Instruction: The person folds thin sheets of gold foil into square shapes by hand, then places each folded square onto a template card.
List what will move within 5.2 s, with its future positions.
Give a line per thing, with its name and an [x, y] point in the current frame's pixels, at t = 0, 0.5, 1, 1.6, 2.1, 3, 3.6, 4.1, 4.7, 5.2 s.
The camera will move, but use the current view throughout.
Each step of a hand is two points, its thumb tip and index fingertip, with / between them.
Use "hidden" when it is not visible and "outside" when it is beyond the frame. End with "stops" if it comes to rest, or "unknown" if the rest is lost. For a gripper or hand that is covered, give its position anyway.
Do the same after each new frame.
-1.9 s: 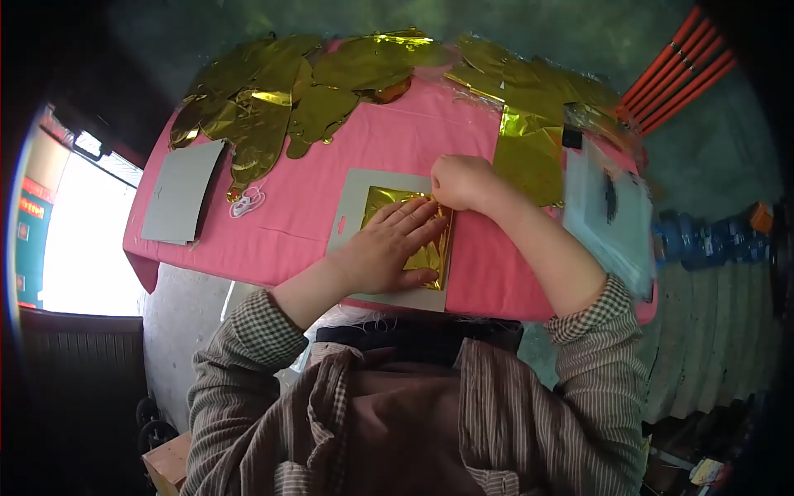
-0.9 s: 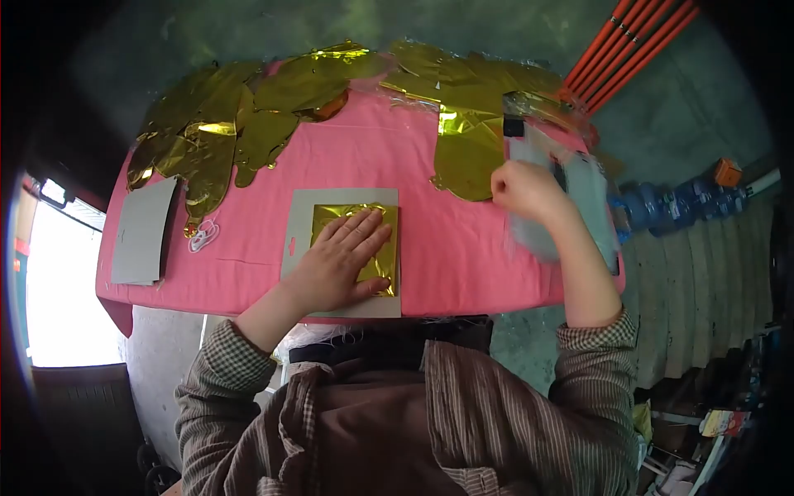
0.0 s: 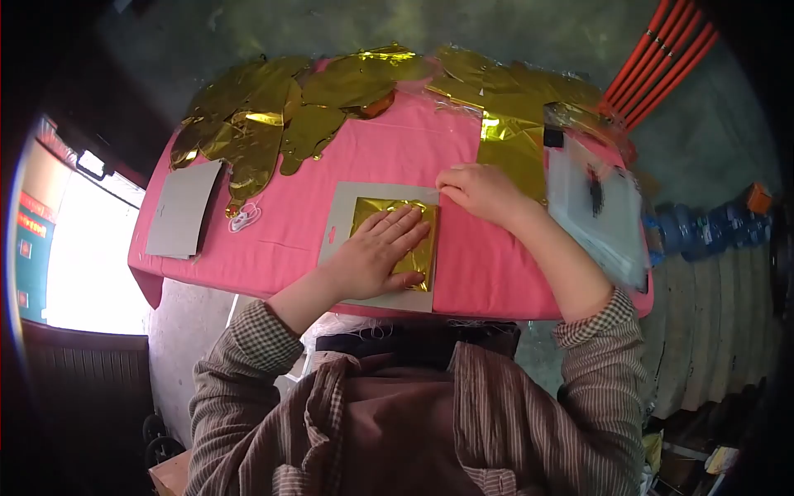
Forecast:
left hand: [416, 276]/[425, 223] [417, 276]/[425, 223] [418, 276]/[426, 222] [417, 276]/[426, 222] [418, 277]/[427, 222] [417, 276]/[425, 222] [415, 276]/[423, 221] [399, 241]/[404, 215] [409, 216]/[406, 199] [408, 216]/[407, 207]
right hand: [446, 189]/[445, 186] [439, 194]/[437, 194] [430, 203]/[426, 203] [437, 185]/[435, 185] [427, 190]/[425, 190] [445, 186]/[444, 188] [429, 229]/[425, 205] [429, 234]/[427, 207] [430, 234]/[426, 206] [429, 201]/[424, 198]

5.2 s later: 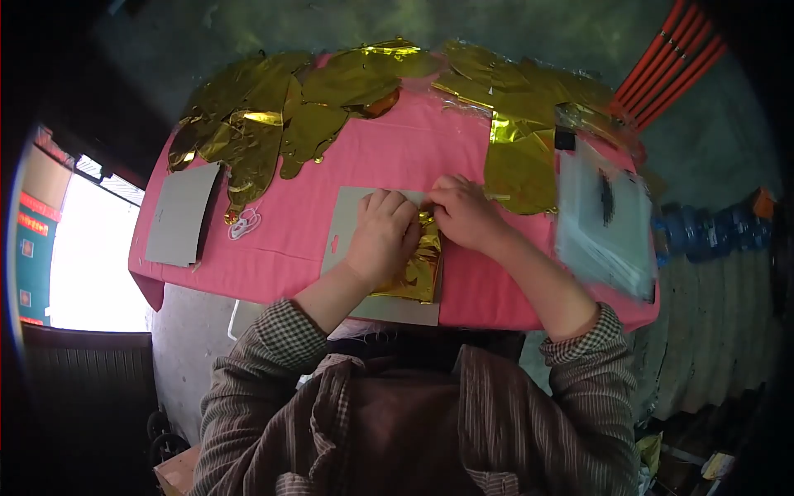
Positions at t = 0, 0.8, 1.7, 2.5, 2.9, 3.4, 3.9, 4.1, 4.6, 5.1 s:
right hand: [436, 208]/[430, 205] [428, 208]/[427, 207] [437, 224]/[430, 220] [436, 220]/[433, 212] [433, 216]/[434, 211] [434, 218]/[436, 211] [430, 227]/[431, 214] [430, 230]/[434, 218] [433, 218]/[430, 213] [435, 214]/[430, 203]

